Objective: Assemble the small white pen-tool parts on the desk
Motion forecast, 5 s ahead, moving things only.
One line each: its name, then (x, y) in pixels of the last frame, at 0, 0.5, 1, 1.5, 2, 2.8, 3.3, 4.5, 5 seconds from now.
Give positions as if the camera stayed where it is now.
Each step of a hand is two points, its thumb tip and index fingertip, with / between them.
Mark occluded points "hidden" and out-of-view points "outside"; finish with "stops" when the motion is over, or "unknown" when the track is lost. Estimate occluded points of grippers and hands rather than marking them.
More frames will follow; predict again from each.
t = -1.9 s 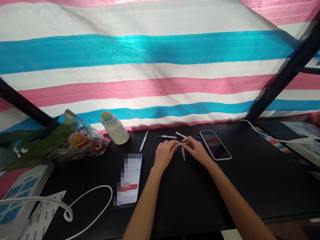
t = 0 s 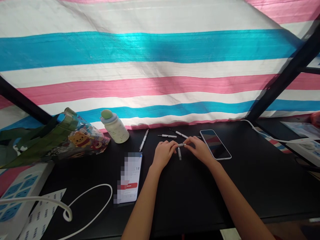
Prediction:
small white-grey pen part: (181, 145) (179, 145) (180, 145) (181, 144) (181, 144) (180, 144) (181, 145) (174, 150) (174, 150)
small white-grey pen part: (179, 153) (179, 153) (179, 153) (179, 153) (179, 153) (179, 153) (179, 153) (179, 151) (183, 147)
left hand: (178, 145)/(178, 148) (175, 144)/(176, 149) (178, 145)/(178, 148) (179, 146)/(180, 146) (178, 146)/(180, 144) (177, 146)/(179, 143) (177, 147)/(178, 144) (176, 154)/(177, 150) (177, 152)/(177, 148)
right hand: (186, 146)/(184, 145) (186, 144)/(185, 144) (185, 146)/(184, 144) (185, 143)/(185, 148) (185, 143)/(185, 149) (184, 145)/(183, 144) (185, 145)/(184, 147) (180, 156)/(181, 155) (184, 150)/(181, 144)

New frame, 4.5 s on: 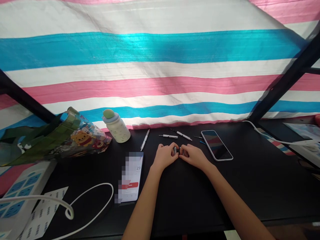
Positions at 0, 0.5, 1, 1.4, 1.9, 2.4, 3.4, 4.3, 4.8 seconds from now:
small white-grey pen part: (181, 151) (184, 147) (182, 145) (181, 143) (182, 144) (180, 145) (178, 147) (181, 144) (182, 142)
left hand: (177, 154)/(178, 150) (178, 152)/(178, 148) (179, 149)/(181, 146) (177, 145)/(179, 144) (177, 145)/(180, 144) (176, 144)/(178, 146) (173, 142)/(171, 153) (176, 144)/(177, 148) (177, 144)/(181, 143)
right hand: (181, 156)/(182, 155) (185, 151)/(182, 144) (185, 143)/(187, 143) (186, 143)/(186, 148) (186, 143)/(186, 148) (185, 147)/(184, 146) (183, 149)/(184, 150) (183, 146)/(185, 144) (185, 142)/(186, 142)

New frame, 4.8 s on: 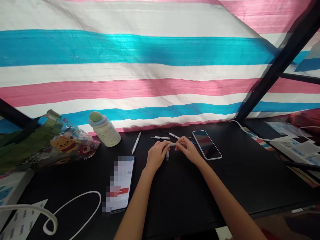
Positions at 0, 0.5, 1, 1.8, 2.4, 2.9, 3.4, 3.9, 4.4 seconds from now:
small white-grey pen part: (167, 155) (167, 155) (167, 155) (167, 155) (167, 155) (167, 155) (168, 153) (168, 151) (172, 147)
small white-grey pen part: (173, 144) (166, 146) (170, 146) (172, 147) (169, 147) (170, 147) (176, 151) (175, 155) (166, 161)
left hand: (168, 146)/(172, 144) (166, 144)/(167, 152) (169, 146)/(170, 153) (169, 147)/(170, 152) (169, 146)/(170, 150) (172, 148)/(172, 150) (177, 155)/(175, 151) (168, 153)/(168, 149) (170, 149)/(173, 148)

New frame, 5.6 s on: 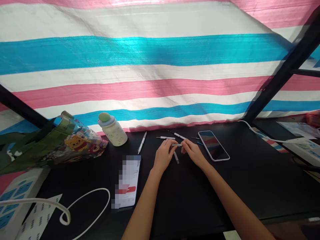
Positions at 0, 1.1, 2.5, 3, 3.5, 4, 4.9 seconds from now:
small white-grey pen part: (178, 145) (177, 146) (178, 145) (178, 145) (179, 147) (174, 146) (176, 159)
small white-grey pen part: (176, 157) (176, 157) (176, 157) (176, 157) (176, 157) (176, 157) (178, 148)
left hand: (176, 147)/(178, 145) (175, 146)/(175, 148) (175, 145)/(175, 148) (176, 146)/(177, 148) (179, 149)/(180, 147) (174, 149)/(173, 150) (177, 150)/(176, 146)
right hand: (182, 143)/(182, 148) (181, 147)/(181, 147) (181, 146)/(181, 145) (181, 146)/(181, 146) (183, 143)/(187, 153) (179, 152)/(180, 153) (182, 149)/(181, 143)

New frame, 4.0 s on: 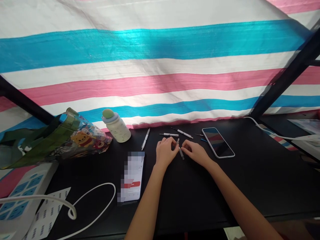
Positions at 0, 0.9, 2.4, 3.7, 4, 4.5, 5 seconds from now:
small white-grey pen part: (178, 143) (180, 155) (186, 153) stops
small white-grey pen part: (182, 153) (184, 144) (181, 142) (182, 142) (184, 142) stops
left hand: (178, 146)/(176, 146) (180, 147)/(180, 143) (177, 142)/(180, 142) (177, 143)/(181, 143) stops
right hand: (182, 149)/(184, 150) (185, 145)/(185, 139) (185, 144)/(184, 140) (186, 143)/(186, 142) (188, 139)/(186, 144) (188, 140)/(188, 146) (188, 140)/(189, 150)

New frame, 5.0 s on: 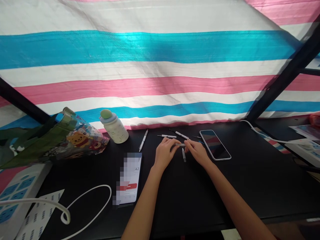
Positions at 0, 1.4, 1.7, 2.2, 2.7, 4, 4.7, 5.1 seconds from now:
small white-grey pen part: (183, 155) (181, 145) stops
small white-grey pen part: (182, 145) (177, 155) stops
right hand: (185, 142)/(186, 152) (186, 141)/(185, 145) (185, 142)/(185, 149) (185, 142)/(185, 146) (183, 145)/(183, 145) (183, 146)/(183, 146) (185, 143)/(185, 150) (185, 143)/(186, 151)

